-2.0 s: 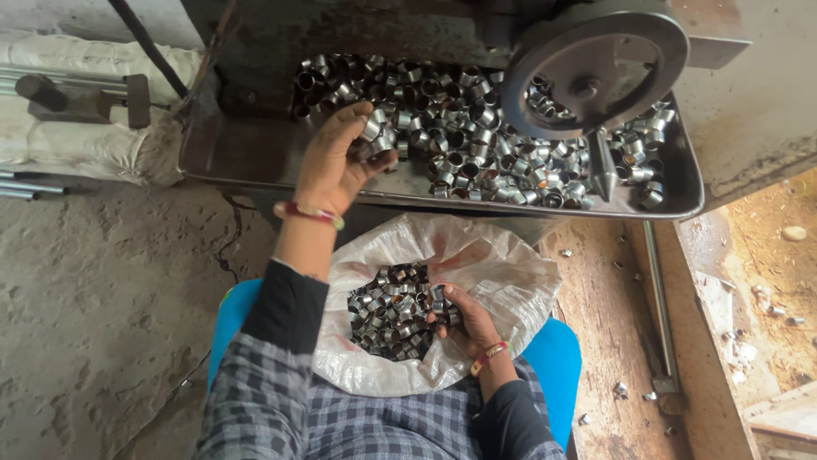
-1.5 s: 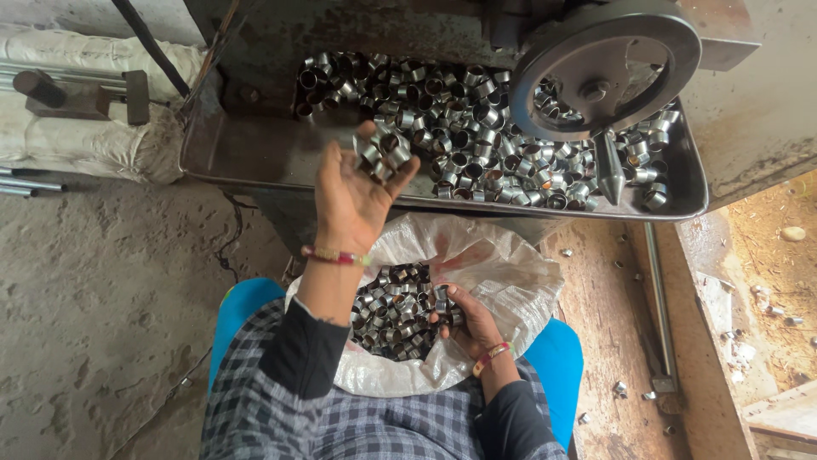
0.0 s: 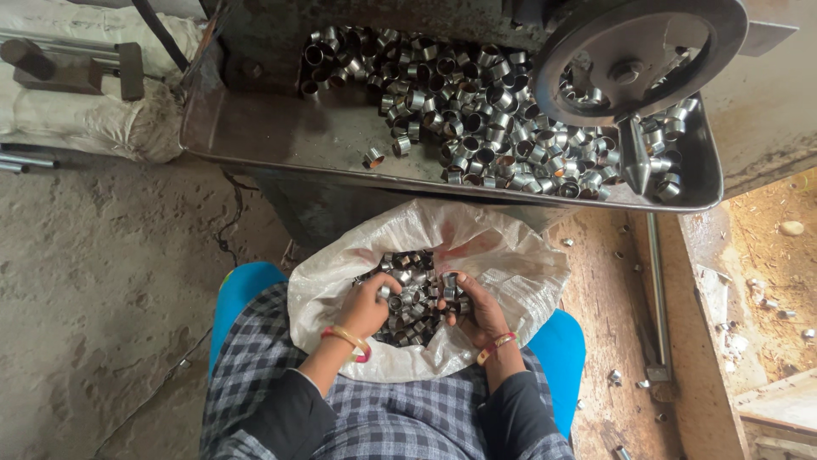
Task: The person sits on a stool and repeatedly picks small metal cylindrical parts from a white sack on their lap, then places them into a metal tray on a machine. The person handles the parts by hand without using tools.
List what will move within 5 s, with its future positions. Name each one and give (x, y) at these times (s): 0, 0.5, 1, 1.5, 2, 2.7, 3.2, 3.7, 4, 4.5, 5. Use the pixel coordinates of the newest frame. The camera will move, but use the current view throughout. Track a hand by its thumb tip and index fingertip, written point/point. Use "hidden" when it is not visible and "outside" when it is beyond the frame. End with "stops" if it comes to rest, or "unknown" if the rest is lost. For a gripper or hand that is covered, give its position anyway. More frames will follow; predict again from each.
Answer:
handful of shiny metal sleeves: (384, 293) (388, 295) (402, 294) (406, 291) hidden hidden hidden hidden hidden hidden hidden
handful of shiny metal sleeves: (452, 290) (449, 281) (461, 285) (433, 303) (439, 293) hidden hidden hidden hidden hidden hidden
handful of shiny metal sleeves: hidden hidden hidden hidden hidden hidden hidden (411, 119) (421, 129) (438, 172) (426, 299)
left hand: (384, 297)/(400, 285) (383, 278)/(396, 271) (396, 278)/(415, 279) (409, 297)/(400, 296) (402, 276)/(406, 266) (415, 268)/(409, 266) (444, 149)/(422, 102) (400, 149)/(409, 111) (427, 158)/(420, 122) (428, 166)/(439, 147) (419, 275)/(433, 278)
right hand: (462, 274)/(445, 276) (459, 279)/(448, 270) (468, 279)/(459, 270) (433, 300)/(425, 288) (436, 295)/(430, 291) (453, 282)/(444, 284) (452, 284)/(442, 285) (448, 283)/(439, 284) (448, 282)/(439, 283) (454, 278)/(443, 277) (473, 271)/(459, 259)

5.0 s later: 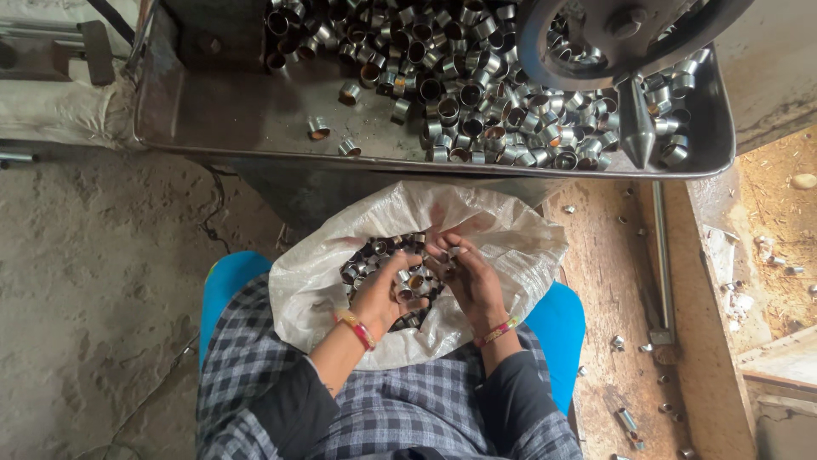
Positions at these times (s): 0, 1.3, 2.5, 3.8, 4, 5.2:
handful of shiny metal sleeves: hidden (398, 86) (413, 215) (397, 304) (397, 306) hidden
handful of shiny metal sleeves: hidden hidden hidden (670, 119) (573, 148) (433, 258)
left hand: (402, 258)/(419, 259) (404, 118)/(399, 79) (389, 187)/(413, 191) (405, 309)/(400, 295) (406, 310)/(403, 297) (390, 246)/(417, 253)
right hand: (460, 250)/(446, 238) (441, 259)/(428, 253) (451, 248)/(425, 248) (604, 121)/(651, 94) (520, 166)/(576, 119) (445, 236)/(434, 220)

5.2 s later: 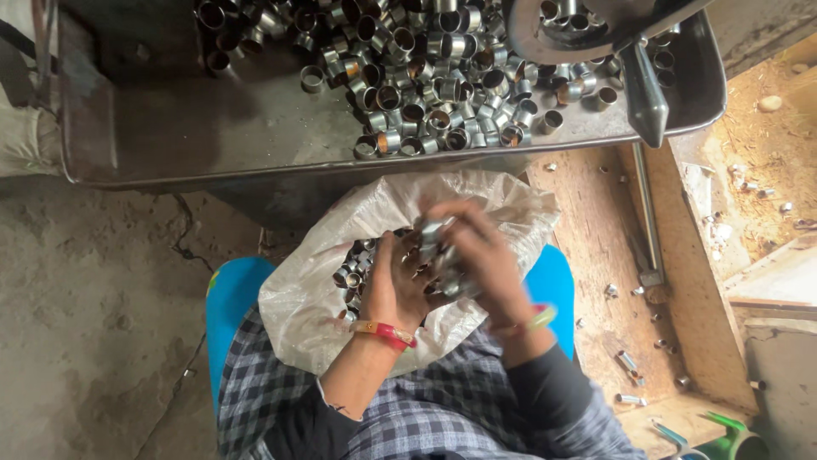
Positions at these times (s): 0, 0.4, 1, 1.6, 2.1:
handful of shiny metal sleeves: (440, 253) (432, 275) (444, 270) (425, 266) (429, 270)
left hand: (388, 241)/(417, 244) (416, 265)/(432, 262) (408, 266)/(423, 272) (430, 272)/(416, 258) (401, 264)/(414, 259)
right hand: (451, 228)/(436, 211) (443, 247)/(438, 239) (484, 222)/(463, 227) (444, 252)/(437, 241) (447, 248)/(435, 245)

